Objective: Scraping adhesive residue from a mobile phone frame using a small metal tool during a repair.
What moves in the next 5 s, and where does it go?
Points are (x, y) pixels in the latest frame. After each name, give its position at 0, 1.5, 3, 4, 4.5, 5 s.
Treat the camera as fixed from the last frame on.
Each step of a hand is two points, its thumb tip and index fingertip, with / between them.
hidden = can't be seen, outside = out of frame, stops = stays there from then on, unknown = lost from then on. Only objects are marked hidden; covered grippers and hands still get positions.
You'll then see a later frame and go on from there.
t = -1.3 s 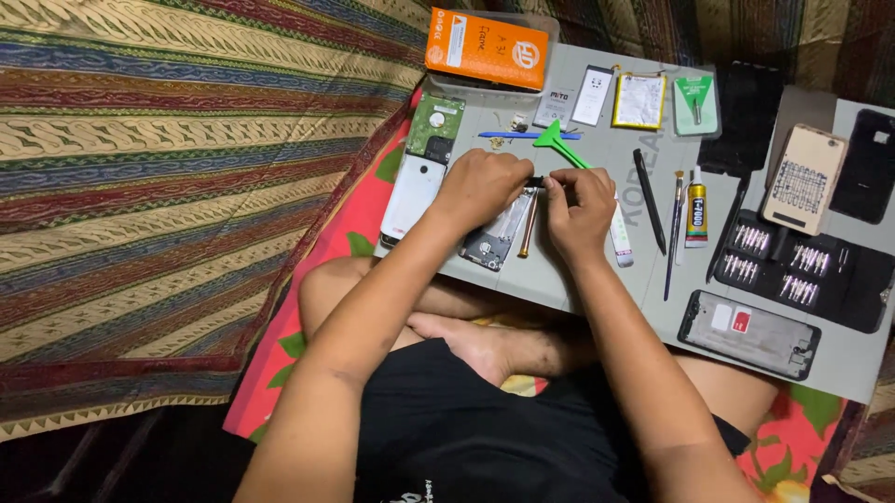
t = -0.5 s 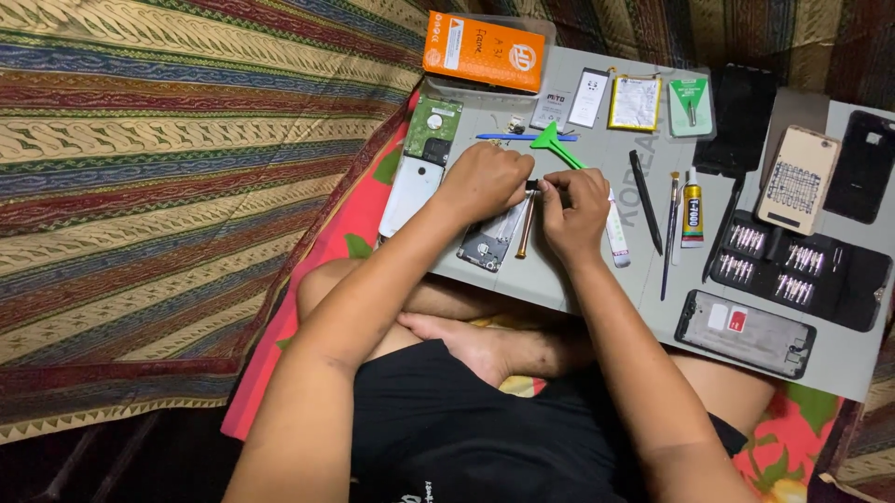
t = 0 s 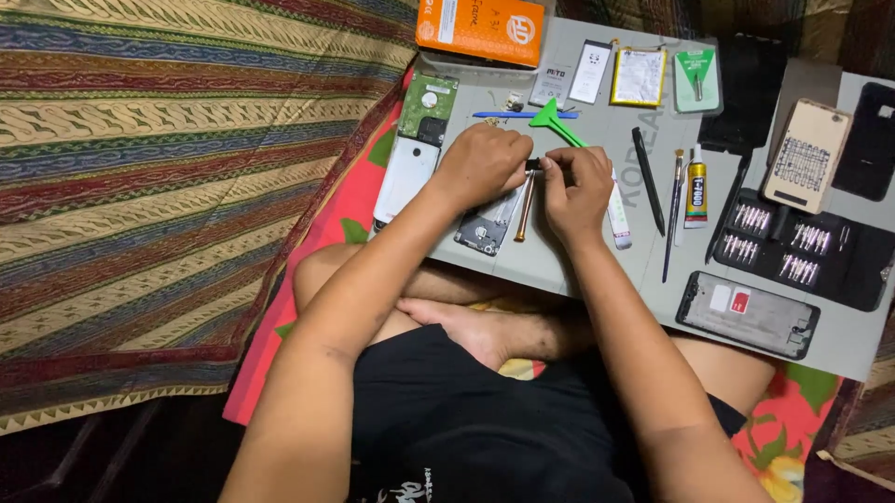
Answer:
small black plastic phone cover piece: (534, 165) (538, 162) (540, 162) (536, 164) (549, 160) (568, 150)
left hand: (523, 154)/(522, 151) (522, 155)/(517, 160) (527, 160)/(531, 156) (527, 162)/(525, 158) (532, 161)/(535, 159) (545, 152)/(544, 147)
right hand: (545, 156)/(547, 160) (555, 151)/(548, 143) (552, 149)/(545, 126) (549, 152)/(541, 132) (552, 159)/(560, 153) (574, 147)/(579, 142)

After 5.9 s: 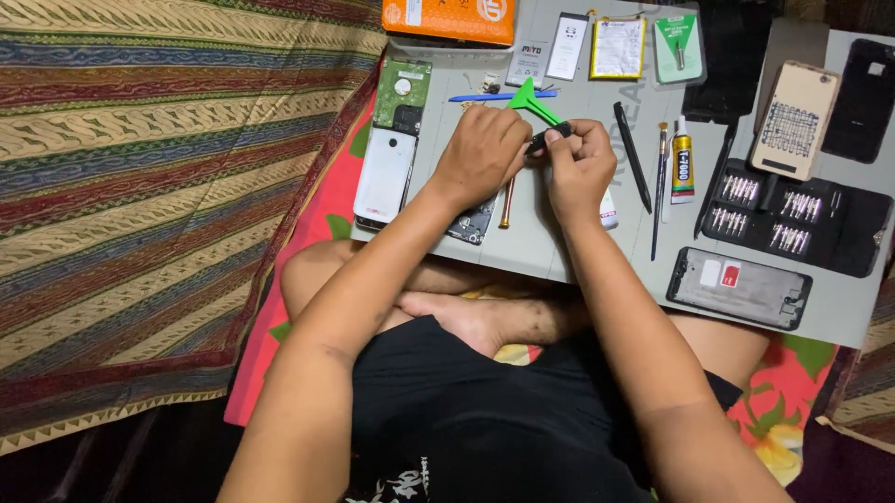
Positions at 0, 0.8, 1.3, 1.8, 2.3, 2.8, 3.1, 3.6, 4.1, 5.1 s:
small black plastic phone cover piece: (550, 137) (539, 130) (532, 128) (541, 127) (559, 120) (560, 122) (558, 122) (555, 122) (551, 127) (522, 129)
left hand: (530, 138)/(527, 131) (524, 122)/(522, 123) (525, 129)/(521, 129) (526, 131)/(524, 132) (481, 113)/(474, 109) (467, 122)/(474, 117) (463, 121)/(467, 117) (470, 117)/(470, 105) (480, 122)/(475, 121) (527, 136)/(521, 138)
right hand: (554, 132)/(558, 129) (539, 136)/(549, 134) (535, 148)/(530, 135) (545, 140)/(527, 135) (565, 136)/(544, 120) (568, 132)/(545, 121) (566, 133)/(542, 121) (562, 132)/(539, 122) (558, 138)/(534, 130) (539, 147)/(526, 146)

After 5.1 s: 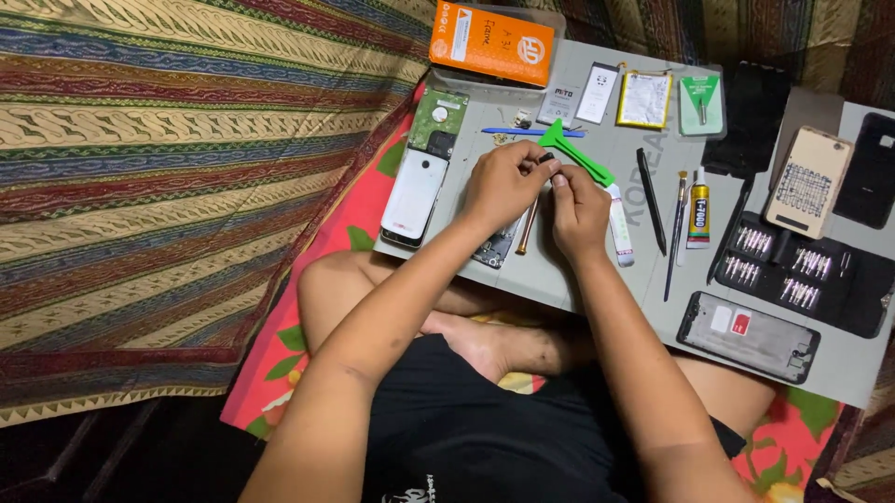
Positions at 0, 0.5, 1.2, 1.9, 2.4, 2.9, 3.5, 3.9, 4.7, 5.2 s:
small black plastic phone cover piece: (547, 161) (542, 159) (539, 163) (536, 162) (536, 163) (536, 165) (543, 167) (546, 163) (545, 169) (530, 210)
left hand: (551, 167)/(545, 169) (544, 170)/(539, 169) (542, 173)/(536, 174) (543, 173)/(538, 173) (543, 171)/(538, 172) (538, 172)/(540, 173) (538, 174)/(543, 172) (540, 176)/(542, 164) (520, 163)/(531, 163) (492, 205)/(511, 207)
right hand: (561, 178)/(548, 176) (558, 177)/(542, 173) (556, 181)/(542, 185) (556, 180)/(542, 181) (556, 181)/(543, 179) (557, 180)/(542, 178) (554, 177)/(545, 177) (561, 174)/(548, 179) (546, 178)/(557, 161) (533, 214)/(544, 196)

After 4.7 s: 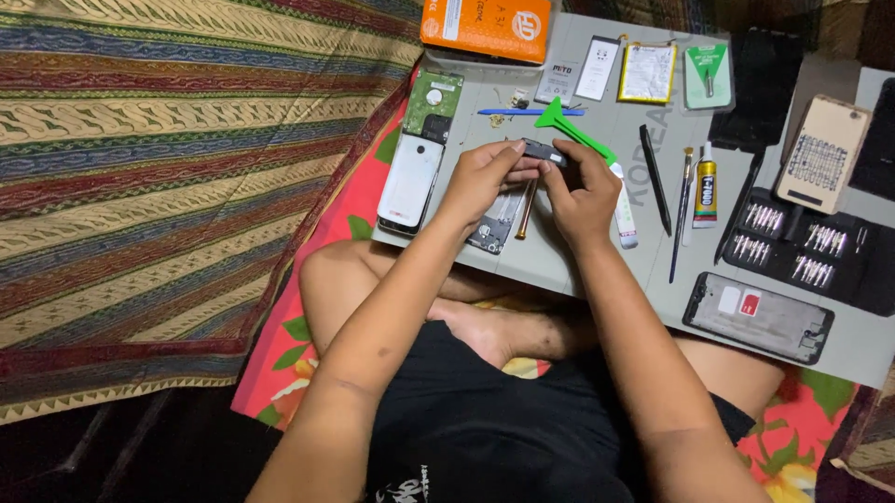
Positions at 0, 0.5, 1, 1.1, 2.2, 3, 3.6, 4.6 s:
small black plastic phone cover piece: (544, 152) (527, 196) (529, 225) (529, 227) (524, 204) (547, 166) (511, 161) (510, 162)
left hand: (517, 147)/(530, 147) (488, 192)/(508, 193) (487, 222)/(512, 221) (488, 224)/(515, 220) (502, 201)/(512, 203) (494, 203)/(479, 173) (483, 199)/(478, 176) (504, 190)/(493, 157)
right hand: (545, 161)/(556, 143) (530, 200)/(540, 181) (532, 230)/(545, 212) (534, 229)/(545, 213) (522, 209)/(524, 194) (537, 172)/(545, 159) (509, 165)/(511, 155) (512, 167)/(512, 161)

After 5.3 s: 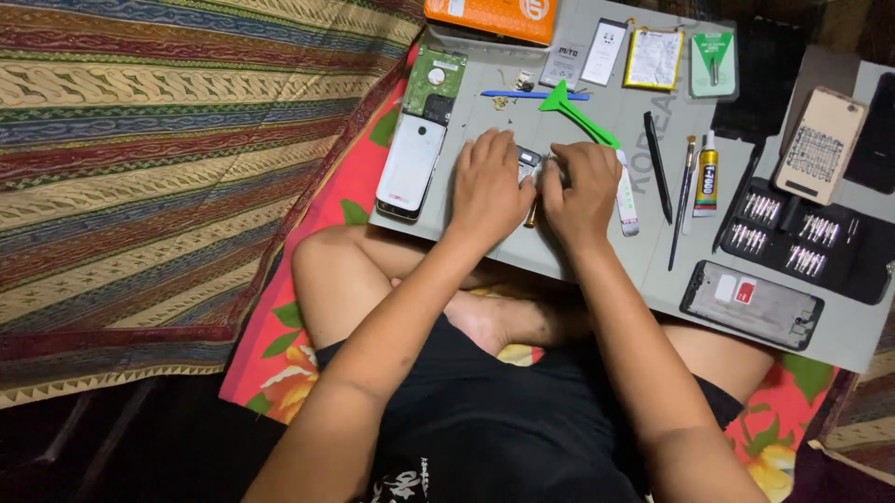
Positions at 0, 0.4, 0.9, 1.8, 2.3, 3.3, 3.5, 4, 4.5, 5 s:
small copper-colored metal screwdriver: (533, 214) (533, 214) hidden hidden (549, 165) (551, 164) (552, 163) (549, 164) hidden hidden
left hand: (527, 175)/(515, 143) (517, 183)/(508, 141) (480, 174)/(506, 133) (505, 194)/(527, 167) (502, 193)/(528, 169) (502, 191)/(531, 169) (502, 189)/(530, 169) (499, 191)/(530, 168) (508, 183)/(532, 166) (510, 182)/(530, 166)
right hand: (548, 162)/(549, 148) (555, 161)/(545, 157) (551, 164)/(539, 172) (526, 198)/(531, 199) (513, 207)/(519, 203) (526, 214)/(521, 203) (526, 212)/(518, 204) (515, 209)/(515, 203) (506, 205)/(514, 198) (508, 205)/(509, 194)

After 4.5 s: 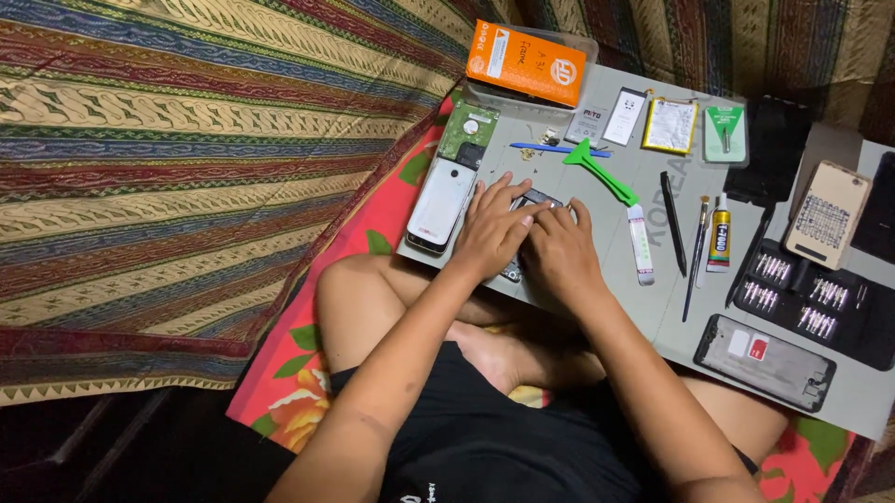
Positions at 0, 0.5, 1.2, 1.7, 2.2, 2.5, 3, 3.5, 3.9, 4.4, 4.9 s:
small copper-colored metal screwdriver: hidden hidden hidden (570, 203) (561, 222) (556, 234) stops
right hand: (524, 239)/(531, 234) (525, 240)/(527, 230) (527, 238)/(526, 232) (536, 252)/(539, 240) (529, 245)/(540, 236) (565, 206)/(570, 208) (565, 200)/(569, 204) (566, 201)/(569, 204) (564, 199)/(569, 200) (588, 200)/(586, 197) (564, 240)/(553, 233)

